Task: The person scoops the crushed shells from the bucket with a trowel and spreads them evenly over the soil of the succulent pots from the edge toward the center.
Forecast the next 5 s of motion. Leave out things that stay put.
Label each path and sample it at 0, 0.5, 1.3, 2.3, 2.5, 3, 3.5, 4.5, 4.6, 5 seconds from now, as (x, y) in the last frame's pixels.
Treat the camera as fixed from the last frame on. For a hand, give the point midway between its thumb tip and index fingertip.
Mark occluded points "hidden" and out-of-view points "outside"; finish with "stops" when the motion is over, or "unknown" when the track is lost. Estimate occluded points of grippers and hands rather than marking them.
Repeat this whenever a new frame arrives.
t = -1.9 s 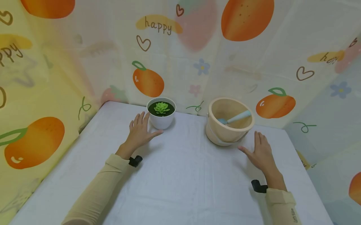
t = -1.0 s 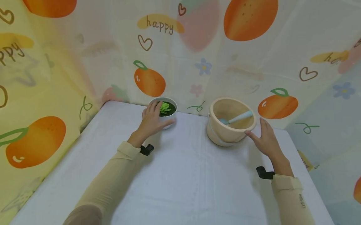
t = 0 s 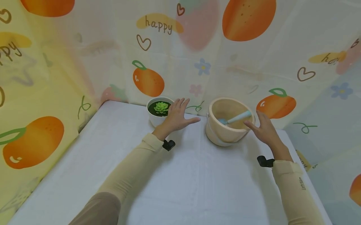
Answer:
light blue trowel: (233, 119) (233, 119) (233, 119) (230, 114) (227, 112) (233, 111) (234, 115) (226, 113) stops
left hand: (191, 109) (202, 110) (212, 113) stops
right hand: (247, 116) (244, 113) (242, 113) (233, 106) (227, 105) (234, 105) (232, 107) (224, 107) stops

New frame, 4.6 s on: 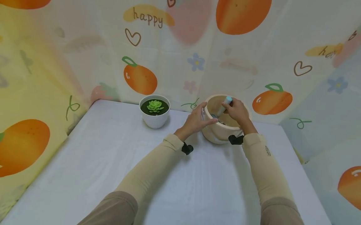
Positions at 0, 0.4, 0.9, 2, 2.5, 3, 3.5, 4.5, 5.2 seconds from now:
light blue trowel: (222, 110) (222, 110) (223, 110) (227, 110) (230, 107) (235, 105) (238, 107) (239, 105) (238, 100)
scoop of crushed shells: hidden hidden hidden hidden (215, 111) (215, 109) (220, 108) (220, 105) (217, 102)
right hand: (219, 104) (219, 104) (222, 104) (229, 101) (236, 98) (245, 97) (251, 98) (253, 96) (252, 92)

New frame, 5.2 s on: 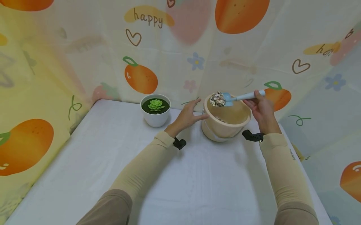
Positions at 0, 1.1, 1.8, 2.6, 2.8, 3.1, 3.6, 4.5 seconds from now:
light blue trowel: (237, 98) (224, 94) (213, 93) (199, 92) (194, 93) (189, 94) (181, 95) (171, 97)
scoop of crushed shells: (217, 100) (205, 95) (194, 94) (180, 95) (176, 95) (171, 96) (163, 98) (155, 101)
left hand: (201, 107) (186, 102) (174, 99) (161, 99) (158, 99) (154, 101) (148, 104) (146, 105)
right hand: (251, 91) (237, 86) (226, 85) (210, 86) (206, 86) (200, 87) (192, 87) (181, 88)

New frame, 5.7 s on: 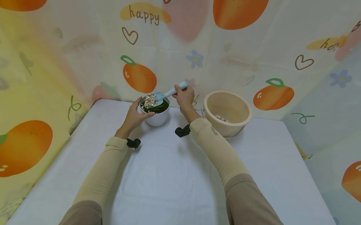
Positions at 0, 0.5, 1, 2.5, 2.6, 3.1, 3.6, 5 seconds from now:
right hand: (173, 86) (173, 86) (173, 87) (163, 87) (163, 87) (164, 88) (164, 90) (161, 90)

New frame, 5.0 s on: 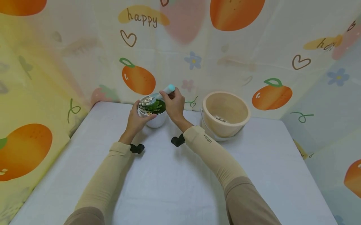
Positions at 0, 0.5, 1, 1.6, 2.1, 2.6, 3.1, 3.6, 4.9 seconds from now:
right hand: (160, 91) (159, 92) (160, 90) (160, 91) (159, 92) (157, 90) (158, 90) (157, 90) (167, 88)

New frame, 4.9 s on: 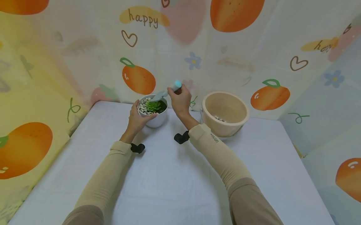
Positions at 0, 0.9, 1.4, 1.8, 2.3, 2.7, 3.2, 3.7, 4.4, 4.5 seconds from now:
light blue trowel: (164, 94) (169, 94) (179, 92) (188, 89) (198, 88) (209, 84) (226, 81) (236, 85) (236, 96) (235, 98)
left hand: (144, 107) (144, 107) (144, 107) (144, 106) (146, 102) (148, 99) (155, 92) (169, 88) (190, 97) (192, 99)
right hand: (167, 88) (174, 88) (185, 86) (194, 83) (206, 81) (217, 77) (235, 72) (245, 75) (239, 84) (237, 86)

